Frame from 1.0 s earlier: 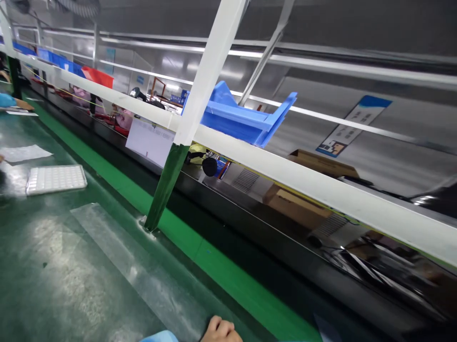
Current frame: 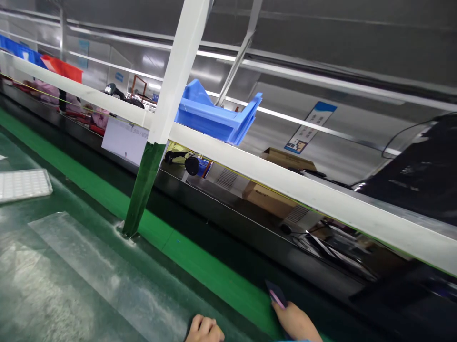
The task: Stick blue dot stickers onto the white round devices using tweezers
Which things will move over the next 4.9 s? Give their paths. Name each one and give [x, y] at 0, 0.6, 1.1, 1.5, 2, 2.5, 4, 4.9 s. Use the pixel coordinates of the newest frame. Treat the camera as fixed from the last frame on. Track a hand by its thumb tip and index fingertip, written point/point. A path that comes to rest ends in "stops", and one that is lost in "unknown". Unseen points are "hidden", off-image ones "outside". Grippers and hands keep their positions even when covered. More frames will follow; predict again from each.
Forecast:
pink tweezers: [277, 300] outside outside outside outside outside outside outside
white phone back cover: [277, 294] outside outside outside outside outside outside outside

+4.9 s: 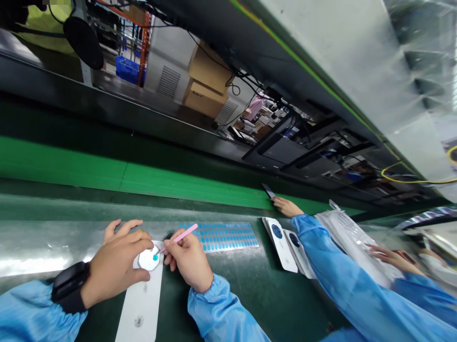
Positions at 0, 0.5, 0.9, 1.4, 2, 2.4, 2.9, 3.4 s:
left hand: [136, 271]/[151, 255] [136, 272]/[151, 257] [135, 270]/[151, 257] [136, 269]/[152, 260] stops

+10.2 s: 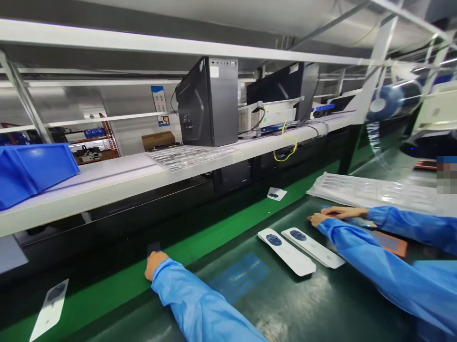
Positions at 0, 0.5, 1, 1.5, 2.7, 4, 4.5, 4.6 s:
pink tweezers: hidden [176, 293] [224, 328] [197, 283] [200, 286] [192, 310] stops
white phone back cover: hidden [158, 308] outside outside outside stops
blue dot sticker: hidden hidden hidden hidden [193, 314] outside stops

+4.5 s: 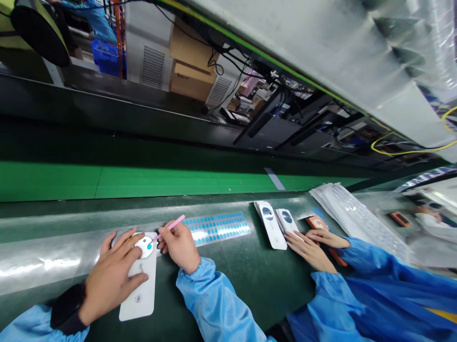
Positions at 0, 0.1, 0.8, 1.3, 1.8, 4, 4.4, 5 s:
white phone back cover: [140, 276] [140, 276] [140, 276] [140, 276] [139, 276] hidden [138, 258] [129, 268]
left hand: [139, 268]/[137, 263] [141, 270]/[137, 265] [140, 269]/[139, 263] [142, 267]/[141, 261] [140, 266]/[146, 253] unknown

